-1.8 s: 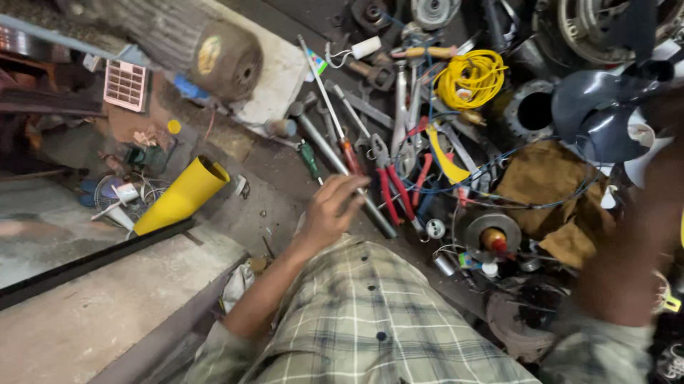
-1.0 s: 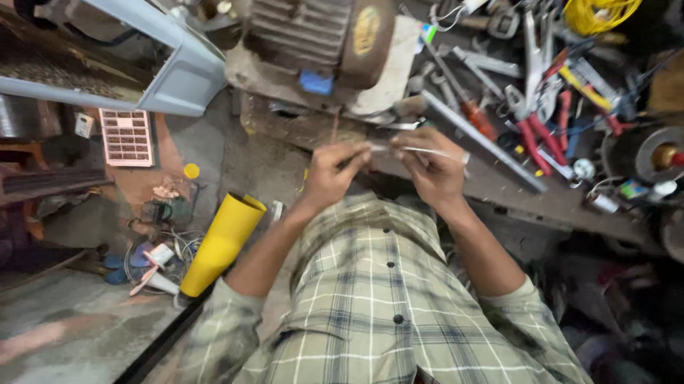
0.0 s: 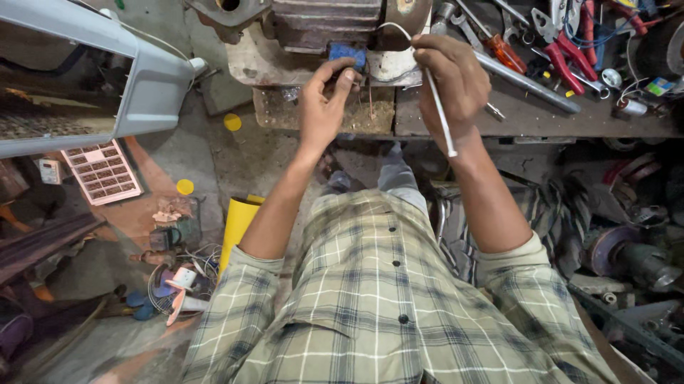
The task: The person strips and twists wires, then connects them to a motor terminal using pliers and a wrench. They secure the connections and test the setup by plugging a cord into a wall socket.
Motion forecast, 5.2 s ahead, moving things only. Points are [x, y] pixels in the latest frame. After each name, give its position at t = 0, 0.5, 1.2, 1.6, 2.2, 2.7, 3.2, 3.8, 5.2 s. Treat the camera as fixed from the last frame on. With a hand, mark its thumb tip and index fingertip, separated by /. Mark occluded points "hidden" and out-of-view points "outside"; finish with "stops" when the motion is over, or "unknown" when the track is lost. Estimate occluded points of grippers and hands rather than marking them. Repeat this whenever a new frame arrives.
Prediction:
white cable tie: [432, 85] [421, 10] [423, 44] [411, 54] [369, 77] [407, 64] [377, 81] [372, 72] [384, 42]
left hand: [351, 71]/[354, 61] [361, 61]/[349, 46] [367, 63]/[363, 40] [373, 63]/[363, 43] [350, 64]/[340, 61] [341, 64]/[334, 50] [335, 71]/[331, 69] [327, 95]/[323, 98] [351, 91]/[341, 89]
right hand: [419, 51]/[424, 53] [407, 16]/[406, 11] [394, 42]/[396, 30] [390, 41]/[391, 31] [369, 57]/[363, 39] [375, 47]/[375, 38] [366, 58]/[362, 44] [364, 56]/[365, 45] [355, 71]/[344, 56]

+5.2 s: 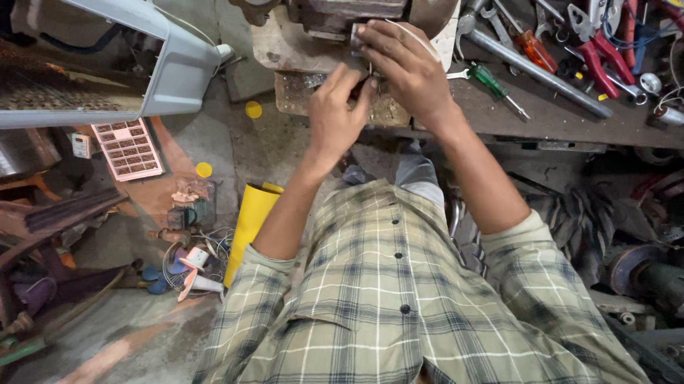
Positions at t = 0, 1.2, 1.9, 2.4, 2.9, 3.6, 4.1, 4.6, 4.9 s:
white cable tie: [408, 32] [389, 43] [388, 55] [406, 14] [406, 15] [412, 15] [416, 19] [413, 12] [407, 15]
cylindrical metal capacitor with blue patch: [363, 38] [380, 43] stops
left hand: [371, 82]/[361, 78] [381, 53]/[379, 42] [380, 54]/[382, 39] [382, 54]/[379, 46] [382, 55]/[380, 44] stops
right hand: [377, 61]/[367, 44] [411, 67]/[411, 49] [396, 107]/[397, 94] [400, 49]/[403, 38] [393, 54]/[395, 42] [396, 49]/[400, 44] [392, 56]/[395, 40] [405, 46]/[406, 36] [396, 54]/[398, 42]

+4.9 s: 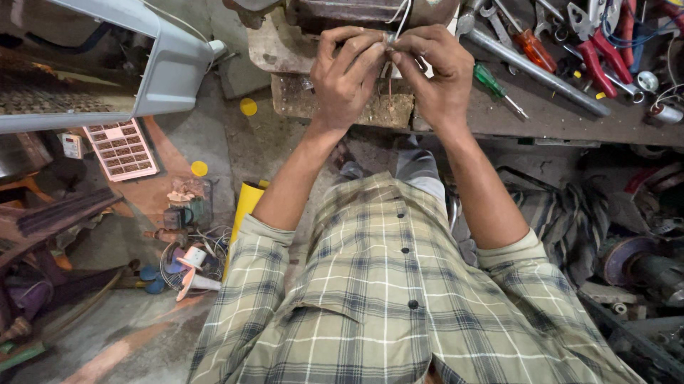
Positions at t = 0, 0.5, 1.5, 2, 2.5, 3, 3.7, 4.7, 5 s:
white cable tie: [406, 15] [408, 17] [391, 47] [390, 44] [391, 39] [397, 48] [399, 49] [398, 43] [391, 43]
left hand: [383, 51]/[383, 44] [383, 54]/[381, 44] [354, 55]/[377, 28] [356, 57]/[378, 29] [360, 75]/[390, 58] [364, 96]/[376, 79] [379, 91]/[382, 81] [371, 77]/[370, 68] [365, 76]/[363, 70]
right hand: [395, 55]/[397, 43] [395, 59]/[397, 50] [388, 98]/[388, 91] [374, 98]/[377, 92] [374, 98]/[378, 88] [376, 100]/[381, 88] [386, 98]/[388, 86] [403, 97]/[411, 76] [383, 79]/[395, 50]

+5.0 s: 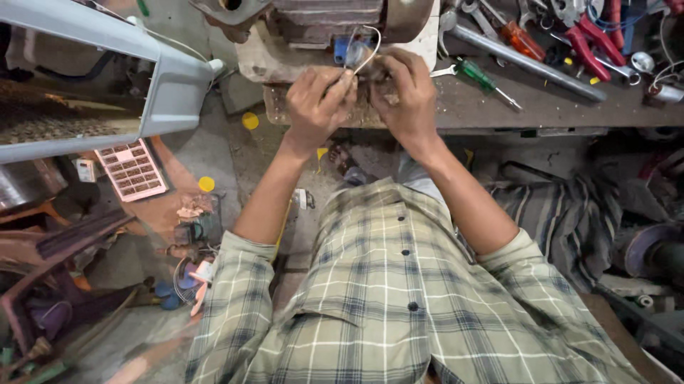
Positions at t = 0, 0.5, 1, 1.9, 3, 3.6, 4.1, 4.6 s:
white cable tie: [375, 46] [380, 40] [369, 41] [377, 47] [378, 60] [382, 49] [380, 46] [387, 26]
cylindrical metal capacitor with blue patch: [354, 51] [355, 40] [360, 48] [362, 55] [369, 52] [371, 51] [367, 40] [357, 42]
left hand: [353, 80]/[350, 74] [361, 83]/[373, 70] [351, 56]/[359, 53] [362, 82]/[367, 77] [357, 70]/[364, 66] [352, 66]/[378, 59] [343, 59]/[360, 33] [345, 60]/[361, 37]
right hand: [373, 82]/[380, 53] [382, 64]/[376, 47] [385, 71]/[392, 63] [381, 89]/[378, 94] [386, 96]/[383, 111] [378, 89]/[384, 84] [371, 83]/[381, 82] [367, 62]/[378, 55]

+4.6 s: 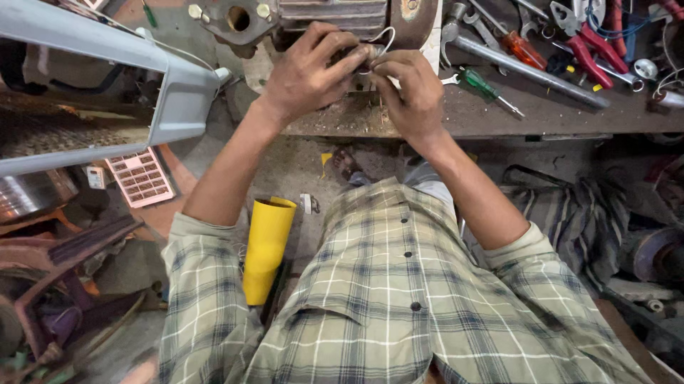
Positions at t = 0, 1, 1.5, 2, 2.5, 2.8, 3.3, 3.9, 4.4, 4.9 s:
white cable tie: [390, 38] [390, 35] [392, 48] [396, 40] [399, 42] [393, 48] [390, 53] [394, 56] [379, 71] [386, 60]
cylindrical metal capacitor with blue patch: [361, 54] [362, 57] [363, 62] [363, 59] [370, 55] [371, 46] [372, 51] [378, 53] [368, 61] [381, 56]
left hand: [349, 71]/[365, 49] [372, 76]/[367, 63] [369, 78]/[364, 69] [372, 78]/[367, 72] [375, 81]/[372, 78] [368, 74]/[364, 69] [361, 73]/[371, 59] [364, 67]/[371, 39] [354, 62]/[383, 47] [357, 61]/[374, 45]
right hand: [371, 73]/[382, 67] [372, 74]/[375, 67] [393, 77]/[392, 76] [376, 81]/[378, 72] [384, 81]/[386, 73] [381, 96]/[384, 90] [379, 98]/[383, 93] [394, 96]/[396, 91] [355, 110]/[358, 105] [362, 100]/[363, 96]

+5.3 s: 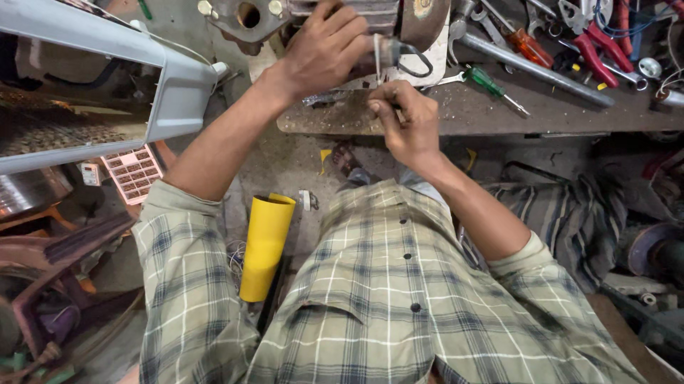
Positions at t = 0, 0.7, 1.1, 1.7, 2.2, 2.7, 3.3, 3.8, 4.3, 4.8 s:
white cable tie: [377, 59] [386, 36] [383, 48] [380, 64] [379, 64] [378, 64] [379, 80] [369, 75] [363, 61] [371, 54]
cylindrical metal capacitor with blue patch: [378, 51] [378, 42] [372, 38] [377, 48] [379, 51] [377, 56] [381, 50] [375, 57] [368, 54] [367, 51]
left hand: [365, 55]/[360, 44] [377, 61]/[385, 48] [362, 60]/[375, 33] [365, 62]/[383, 35] [370, 79]/[388, 70] [381, 87]/[395, 80] [375, 71]/[391, 63] [364, 82]/[376, 72] [352, 73]/[360, 50] [353, 68]/[356, 41]
right hand: [376, 99]/[381, 97] [378, 74]/[382, 80] [367, 68]/[367, 73] [373, 109]/[379, 113] [385, 94]/[388, 98] [392, 90]/[395, 92] [390, 98]/[392, 100] [373, 90]/[385, 70] [373, 81]/[377, 70] [378, 81]/[379, 77]

